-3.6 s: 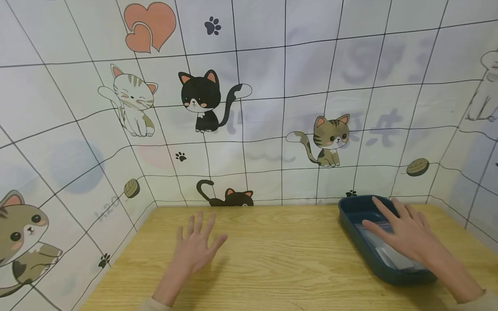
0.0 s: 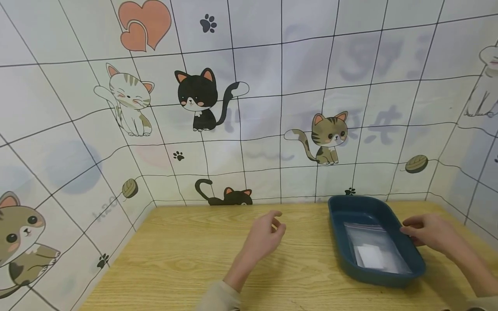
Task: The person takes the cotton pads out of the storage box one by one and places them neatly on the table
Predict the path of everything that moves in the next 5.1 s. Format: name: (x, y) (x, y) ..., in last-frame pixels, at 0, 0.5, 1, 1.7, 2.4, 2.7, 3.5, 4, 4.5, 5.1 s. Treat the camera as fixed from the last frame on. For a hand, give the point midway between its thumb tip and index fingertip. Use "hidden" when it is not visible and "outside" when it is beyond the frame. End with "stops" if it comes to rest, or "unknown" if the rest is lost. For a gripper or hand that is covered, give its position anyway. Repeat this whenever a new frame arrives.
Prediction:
left hand: (287, 220) (300, 221) (313, 221) (329, 223) (347, 228) (353, 229) (363, 231) unknown

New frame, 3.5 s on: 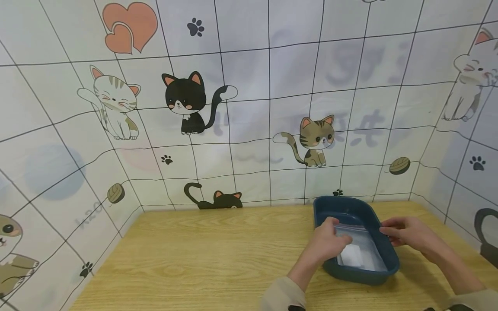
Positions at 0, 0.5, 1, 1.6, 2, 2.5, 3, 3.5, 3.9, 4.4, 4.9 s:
clear zip bag with cotton pad: (357, 246) (357, 246) (358, 246) (360, 246) (361, 245) (358, 244) (357, 242) (356, 241) (351, 232) (337, 223) (323, 220)

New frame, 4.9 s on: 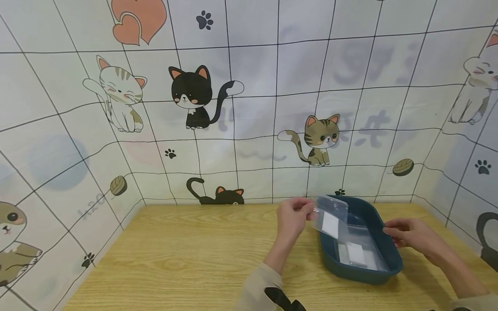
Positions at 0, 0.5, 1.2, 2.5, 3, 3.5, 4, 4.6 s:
clear zip bag with cotton pad: (330, 219) (316, 217) (305, 214) (298, 222) (296, 225) (293, 227) stops
left hand: (317, 205) (304, 202) (293, 203) (287, 211) (287, 215) (284, 218) (283, 222) (283, 225)

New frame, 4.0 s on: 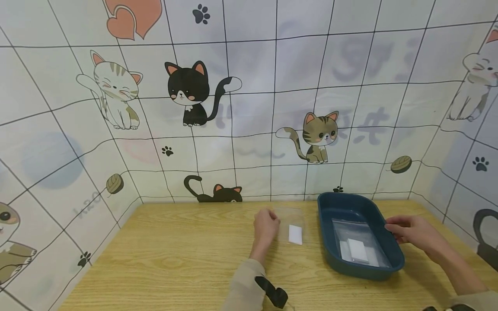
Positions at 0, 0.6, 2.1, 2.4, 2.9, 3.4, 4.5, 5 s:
left hand: (281, 220) (281, 223) (294, 200) (301, 199) (314, 203) (329, 212) (344, 221) (351, 228)

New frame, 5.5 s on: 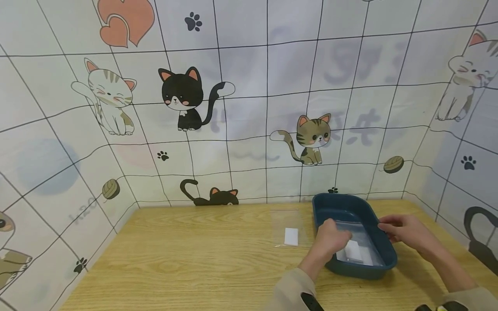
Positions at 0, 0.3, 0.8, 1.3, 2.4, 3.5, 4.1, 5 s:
clear zip bag with cotton pad: (355, 243) (355, 243) (355, 243) (355, 243) (359, 240) (355, 238) (353, 235) (337, 228)
left hand: (345, 228) (344, 228) (344, 227) (347, 229) (349, 234) (351, 220) (347, 215) (330, 209)

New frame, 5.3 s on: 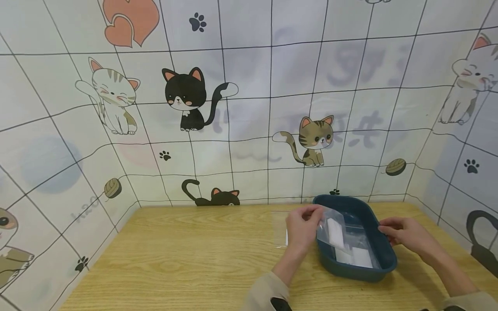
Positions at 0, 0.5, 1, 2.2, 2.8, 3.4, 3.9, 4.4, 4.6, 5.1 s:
clear zip bag with cotton pad: (332, 228) (324, 224) (313, 220) (281, 213) (268, 215) (260, 219) (255, 223) (253, 225) stops
left hand: (326, 209) (317, 206) (305, 202) (275, 197) (262, 201) (253, 207) (249, 210) (246, 215) (244, 218) (244, 222)

